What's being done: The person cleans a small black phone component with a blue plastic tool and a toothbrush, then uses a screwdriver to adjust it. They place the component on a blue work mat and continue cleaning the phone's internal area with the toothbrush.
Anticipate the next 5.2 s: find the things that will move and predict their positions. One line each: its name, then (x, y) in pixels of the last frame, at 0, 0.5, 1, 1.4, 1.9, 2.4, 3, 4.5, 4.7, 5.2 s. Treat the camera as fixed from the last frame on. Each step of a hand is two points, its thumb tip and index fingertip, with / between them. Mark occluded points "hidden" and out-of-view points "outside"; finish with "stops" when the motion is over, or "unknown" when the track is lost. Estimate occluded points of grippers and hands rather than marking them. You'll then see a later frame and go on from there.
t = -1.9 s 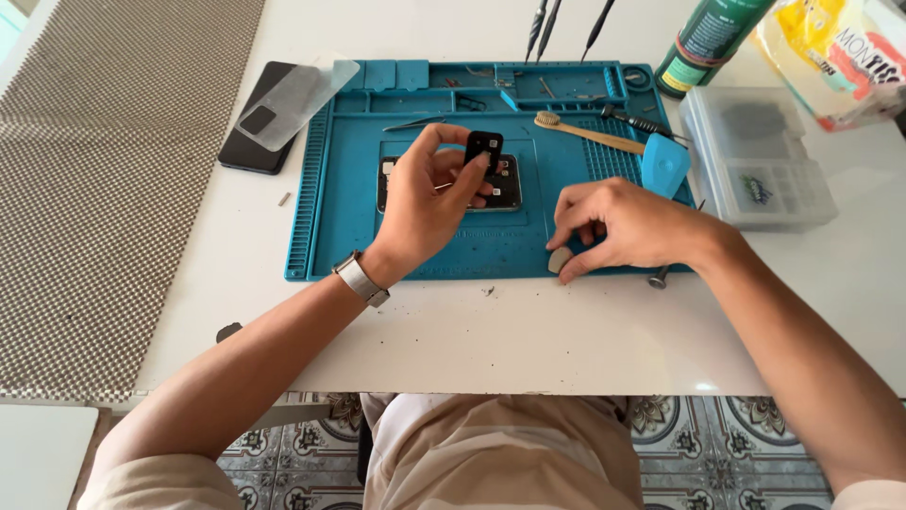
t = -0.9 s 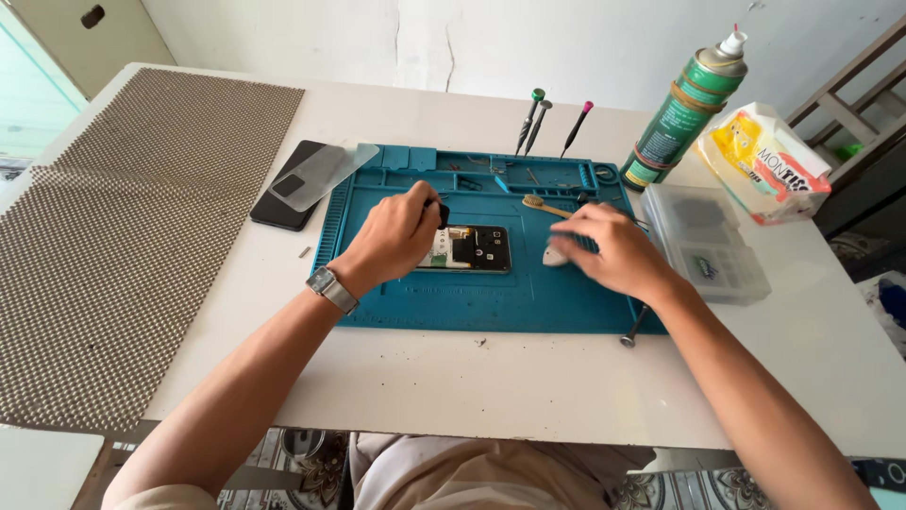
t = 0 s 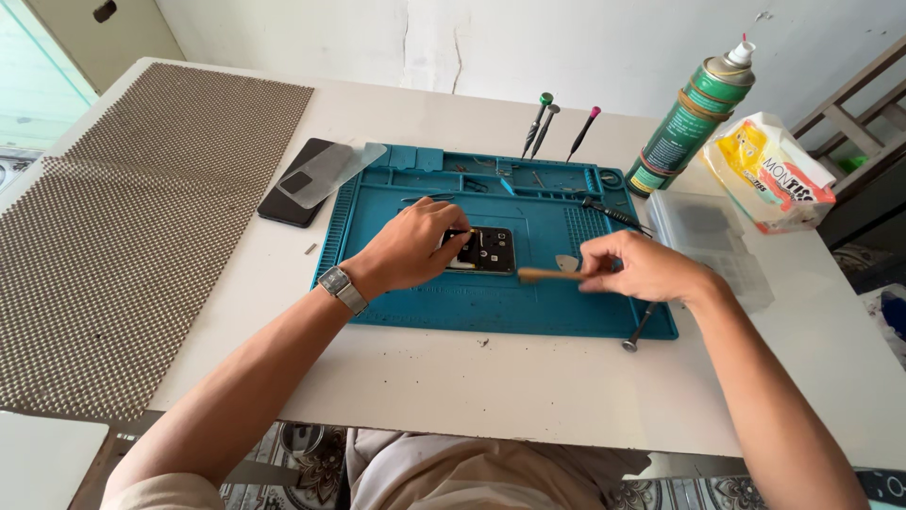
small black camera cover: (457, 235) (465, 239) (458, 241) (467, 242) (471, 240) (486, 228) (466, 203) hidden hidden hidden
wooden toothbrush: (573, 276) (573, 290) (521, 291) (547, 292) (591, 296) (535, 283) (513, 309) (628, 226) stops
left hand: (463, 240)/(459, 235) (471, 243)/(468, 236) (470, 242)/(465, 238) (472, 246)/(468, 242) (475, 246)/(473, 241) (479, 229)/(479, 219) (461, 206)/(457, 192) (455, 283)/(438, 225) (455, 283)/(440, 219) (461, 244)/(464, 202)
right hand: (583, 289)/(602, 278) (588, 309)/(603, 296) (537, 310)/(553, 304) (560, 309)/(571, 299) (608, 315)/(619, 303) (542, 300)/(555, 295) (525, 327)/(539, 318) (567, 272)/(566, 261) (569, 277)/(570, 265) (581, 278)/(577, 267)

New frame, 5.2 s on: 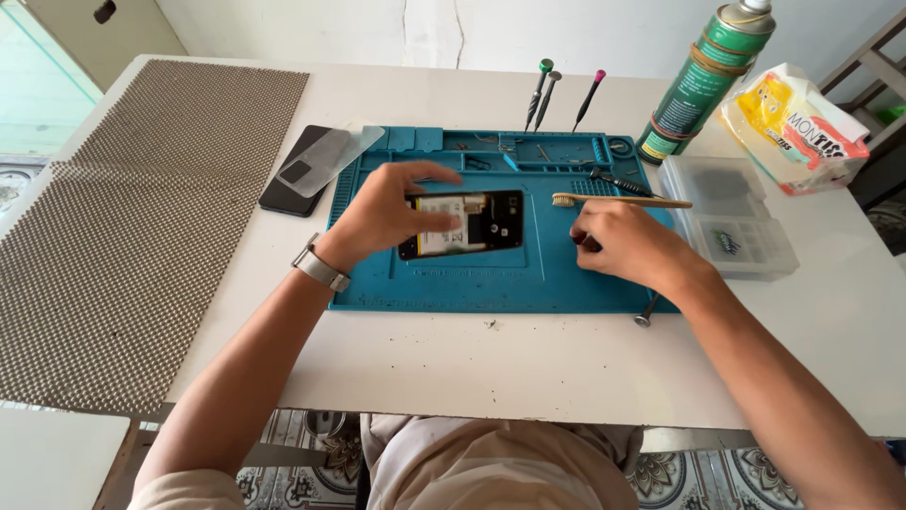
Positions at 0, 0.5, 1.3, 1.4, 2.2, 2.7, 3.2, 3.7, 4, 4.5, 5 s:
opened phone with exposed battery: (462, 224) (452, 163) (462, 202) (468, 206) (503, 166) (520, 126) (480, 187) (477, 182) (512, 187) (547, 194) (547, 194)
grey metal pry pick: hidden hidden (525, 273) (532, 270) (569, 243) (614, 210) (552, 200) (537, 221) (595, 175) (644, 156) (638, 161)
left hand: (455, 225)/(457, 181) (430, 162)/(415, 120) (458, 192)/(461, 183) (482, 211)/(466, 189) (504, 220)/(496, 122) (556, 186)/(577, 93) (512, 200)/(517, 169) (498, 194)/(490, 177) (511, 200)/(524, 190) (523, 204)/(548, 206) (531, 217)/(546, 207)
right hand: (585, 252)/(581, 241) (574, 215)/(562, 178) (524, 277)/(509, 225) (531, 270)/(517, 229) (597, 439)/(533, 402) (636, 207)/(628, 178) (557, 197)/(559, 189) (544, 220)/(542, 223) (591, 177)/(595, 181) (642, 163)/(647, 166) (633, 172)/(643, 174)

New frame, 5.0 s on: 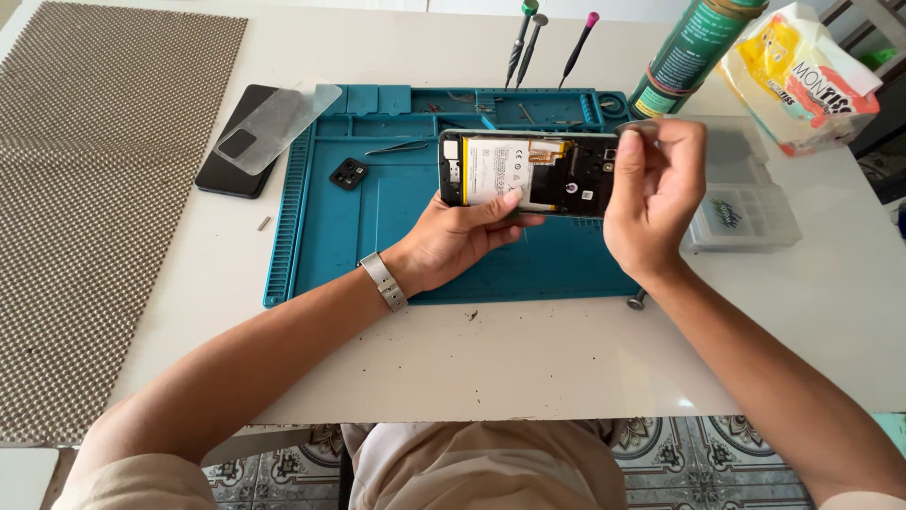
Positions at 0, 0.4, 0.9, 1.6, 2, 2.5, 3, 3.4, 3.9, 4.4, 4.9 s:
opened phone with exposed battery: (531, 173) (469, 158) (469, 163) (472, 166) (473, 166) (471, 166) (480, 170) (488, 174) (502, 183) (529, 207) (508, 190)
grey metal pry pick: (634, 129) (537, 180) (539, 198) (537, 207) (541, 207) (535, 202) (533, 193) (534, 182) (547, 169) (584, 137) (591, 172)
left hand: (511, 195)/(528, 181) (504, 199)/(498, 137) (510, 195)/(507, 146) (511, 194)/(520, 180) (508, 193)/(518, 184) (507, 195)/(516, 186) (510, 203)/(518, 189) (515, 210)/(525, 200) (525, 225)/(537, 209) (534, 258)/(543, 251) (532, 231)/(546, 219)
right hand: (628, 141)/(639, 143) (538, 189)/(537, 187) (543, 206)/(547, 201) (540, 220)/(543, 212) (543, 223)/(550, 216) (538, 215)/(550, 211) (535, 205)/(546, 201) (536, 189)/(548, 187) (546, 179)/(559, 181) (580, 146)/(594, 151) (601, 154)/(606, 168)

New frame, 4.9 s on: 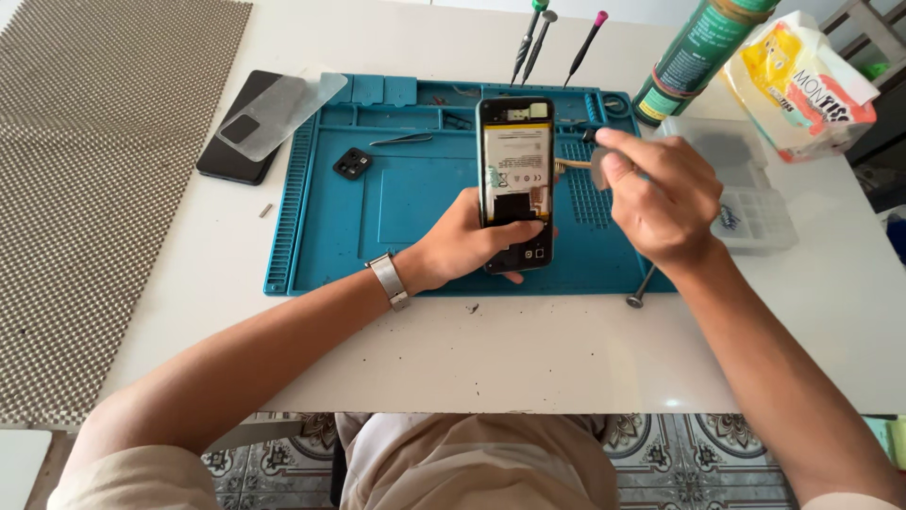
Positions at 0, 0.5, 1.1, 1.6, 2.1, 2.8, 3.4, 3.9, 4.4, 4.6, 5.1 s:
opened phone with exposed battery: (515, 183) (505, 181) (518, 190) (535, 198) (513, 244) (482, 167) (476, 187) (471, 171) stops
grey metal pry pick: (602, 167) (563, 171) (561, 166) (556, 168) (552, 170) (529, 186) (459, 224) (450, 226) (448, 225) (448, 230) (448, 237)
left hand: (538, 225)/(552, 213) (528, 196)/(546, 201) (536, 212)/(548, 211) (543, 236)/(549, 237) (513, 179)/(543, 230) (424, 120)/(495, 120) (433, 121)/(521, 155) (419, 103)/(517, 136) (417, 105)/(508, 140) stops
right hand: (612, 150)/(617, 163) (564, 169)/(574, 167) (566, 165)/(573, 163) (598, 143)/(605, 149) (554, 173)/(550, 176) (525, 192)/(526, 195) (461, 229)/(464, 231) (450, 233)/(457, 229) (447, 238)/(452, 231) stops

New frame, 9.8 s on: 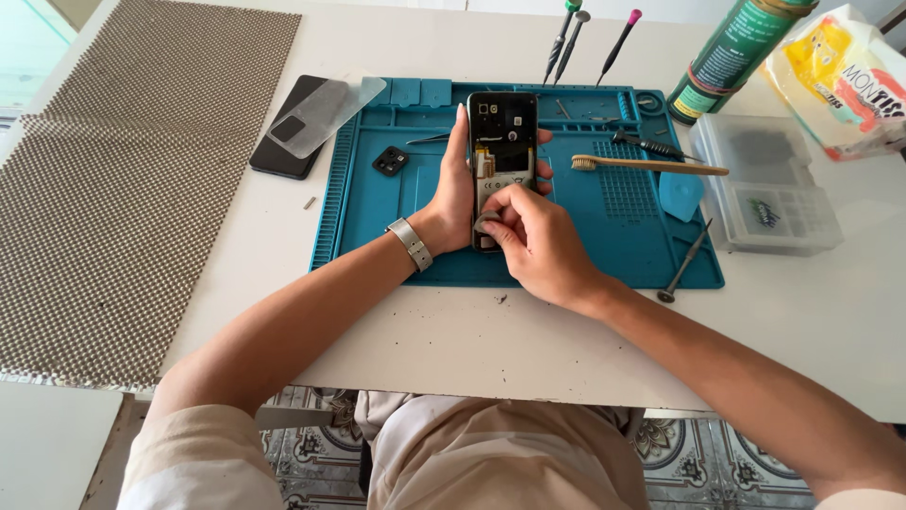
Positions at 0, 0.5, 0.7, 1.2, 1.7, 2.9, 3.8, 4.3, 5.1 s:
grey metal pry pick: (486, 221) (484, 230) (485, 224) (489, 221) (491, 220) (490, 218) (495, 238) (515, 224) (547, 202)
right hand: (481, 228)/(489, 218) (482, 234)/(488, 226) (483, 229)/(490, 219) (487, 229)/(493, 219) (488, 226)/(497, 220) (486, 225)/(494, 218) (502, 250)/(496, 241) (521, 251)/(506, 245) (553, 214)/(551, 204)

